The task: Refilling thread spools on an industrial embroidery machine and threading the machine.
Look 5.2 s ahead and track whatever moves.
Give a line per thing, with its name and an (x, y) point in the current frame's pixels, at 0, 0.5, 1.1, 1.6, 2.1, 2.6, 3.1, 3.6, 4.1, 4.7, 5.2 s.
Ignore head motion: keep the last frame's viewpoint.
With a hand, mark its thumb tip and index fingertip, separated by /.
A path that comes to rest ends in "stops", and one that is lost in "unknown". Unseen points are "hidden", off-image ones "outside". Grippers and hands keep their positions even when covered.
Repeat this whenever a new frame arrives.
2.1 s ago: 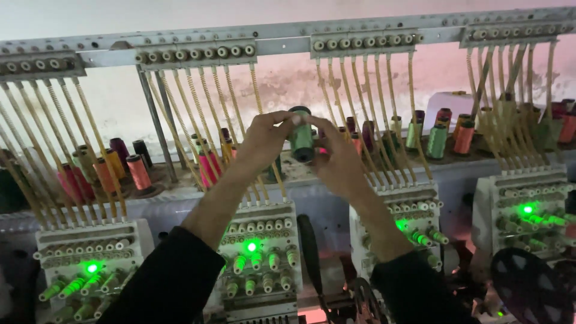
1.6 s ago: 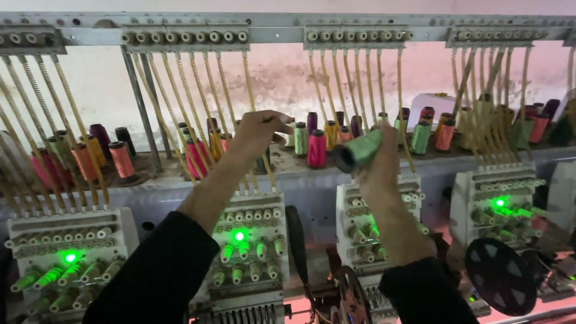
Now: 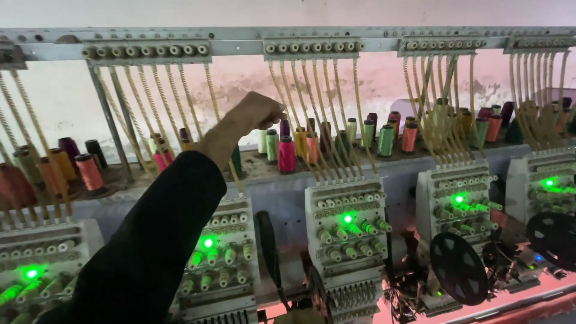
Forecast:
left hand: (283, 110)/(282, 113) (282, 117)/(272, 113) (279, 232)/(270, 241) outside/(273, 293) outside outside outside outside outside outside outside

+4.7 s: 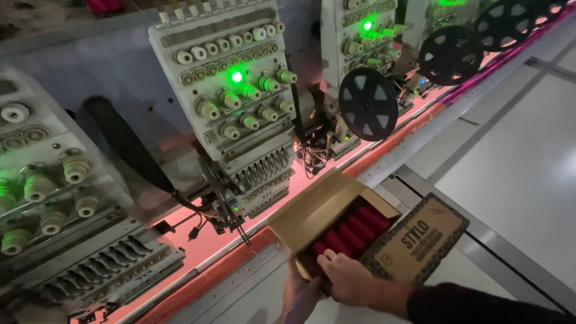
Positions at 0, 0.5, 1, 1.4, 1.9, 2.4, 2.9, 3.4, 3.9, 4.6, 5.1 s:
bright pink thread spool: (321, 255) (336, 247) (322, 250) (348, 223) (359, 220) (333, 182) (269, 86) outside outside outside outside
open cardboard box of pink spools: (335, 229) (340, 223) (330, 219) (341, 208) (341, 189) (341, 167) stops
flattened STYLO cardboard carton: (418, 243) (412, 244) (399, 228) (438, 193) (438, 193) hidden hidden hidden hidden hidden hidden
left hand: (316, 283)/(300, 253) (317, 273)/(300, 244) (294, 274)/(275, 248) (303, 254)/(287, 229) unknown
right hand: (326, 285)/(325, 273) (323, 261)/(318, 244) (314, 285)/(307, 273) (353, 239)/(341, 229) (363, 237)/(349, 221) (335, 228)/(329, 220) (282, 58)/(280, 96) outside/(232, 19) (246, 90)/(251, 95) outside/(231, 40) outside

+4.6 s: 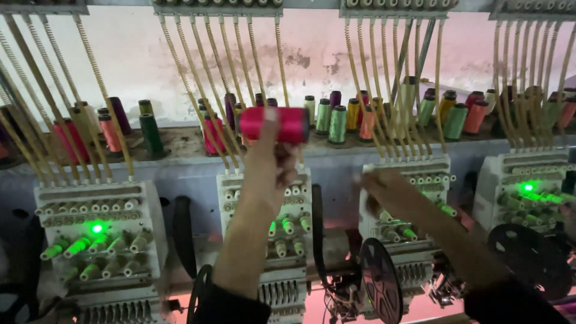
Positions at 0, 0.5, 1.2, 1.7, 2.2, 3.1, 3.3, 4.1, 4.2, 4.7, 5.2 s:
light green thread spool: (337, 125) (342, 108) (377, 136) (342, 189) (432, 187) (363, 104) (363, 113) (418, 191) (425, 222) (512, 296) (523, 319)
bright pink thread spool: (275, 125) (300, 151) (330, 121) (348, 131) stops
left hand: (266, 109)/(291, 143) (315, 157)/(307, 154) (337, 121)/(333, 123) (333, 147)/(341, 157) (306, 115)/(318, 123) (349, 108)/(346, 118) (350, 109)/(346, 113) (309, 107)/(319, 114) (304, 107)/(314, 115) (298, 116)/(306, 129) (315, 153)/(311, 168)
right hand: (358, 175)/(357, 200) (328, 116)/(328, 105) (374, 137)/(386, 111) (337, 191)/(341, 168) (437, 207)/(454, 174) (367, 101)/(376, 85) (365, 98)/(372, 86) (417, 154)/(404, 160) (421, 192)/(392, 171) (454, 257)/(440, 251) (445, 279)/(483, 299)

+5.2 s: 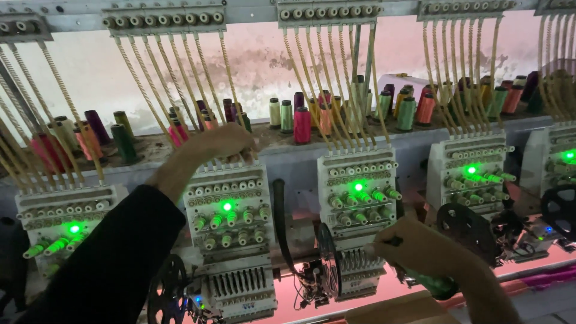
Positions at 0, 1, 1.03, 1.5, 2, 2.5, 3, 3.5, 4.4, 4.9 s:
light green thread spool: (430, 277) (436, 290) (436, 290) (430, 293) (429, 290) (439, 289) (437, 273) hidden hidden (353, 214)
left hand: (257, 146)/(256, 160) (288, 101)/(292, 102) (286, 101)/(290, 102) (308, 104)/(306, 110) (292, 107)/(297, 108) (275, 101)/(283, 100) (288, 103)/(268, 95) (348, 191)/(338, 220) (305, 224)/(301, 231) (351, 223)/(333, 195)
right hand: (371, 249)/(398, 263) (359, 274)/(376, 286) (360, 273)/(380, 282) (359, 275)/(377, 283) (359, 282)/(387, 281) (376, 274)/(384, 285) (375, 245)/(408, 258) (346, 193)/(354, 214) (316, 212)/(343, 227) (316, 163)/(314, 204)

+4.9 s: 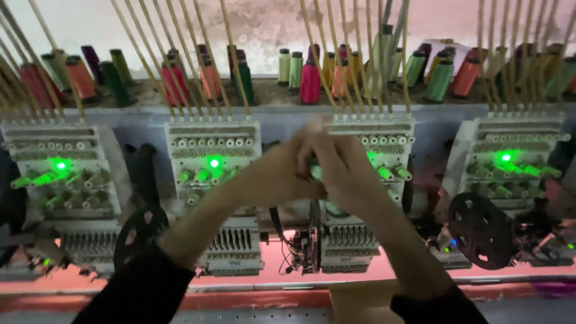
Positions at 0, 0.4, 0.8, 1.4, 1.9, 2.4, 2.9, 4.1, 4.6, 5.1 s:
light green thread spool: (328, 191) (308, 213) (266, 265) outside outside outside hidden hidden hidden hidden
open cardboard box of pink spools: (369, 304) (369, 304) (369, 304) (369, 304) (369, 304) outside outside outside outside outside
left hand: (342, 199)/(330, 165) (297, 199)/(280, 135) (248, 248)/(243, 225) outside outside outside/(304, 307) outside outside outside (433, 291)/(423, 269)
right hand: (309, 123)/(303, 172) (284, 160)/(260, 177) (261, 244)/(242, 220) (294, 322)/(281, 308) outside outside outside outside outside (414, 298)/(426, 314)

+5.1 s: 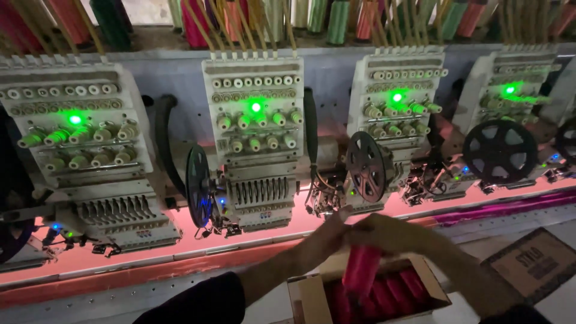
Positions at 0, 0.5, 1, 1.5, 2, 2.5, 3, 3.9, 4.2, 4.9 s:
bright pink thread spool: (361, 268) (393, 151) (406, 151) (389, 166) (438, 137) (472, 138) (348, 178) (111, 58) (46, 52) (70, 63)
left hand: (356, 230)/(355, 212) (339, 209)/(338, 230) (313, 249)/(316, 258) (367, 201)/(373, 200) (319, 210)/(325, 214) (313, 252)/(313, 259) (364, 160)/(371, 192) (156, 42)/(182, 84) (87, 42)/(126, 74) (122, 74)/(140, 70)
right hand: (345, 240)/(358, 254) (411, 147)/(371, 144) (420, 125)/(370, 145) (385, 147)/(371, 162) (447, 122)/(419, 127) (489, 109)/(437, 119) (352, 187)/(351, 171) (279, 260)/(272, 254) (239, 215)/(251, 215) (239, 57)/(230, 39)

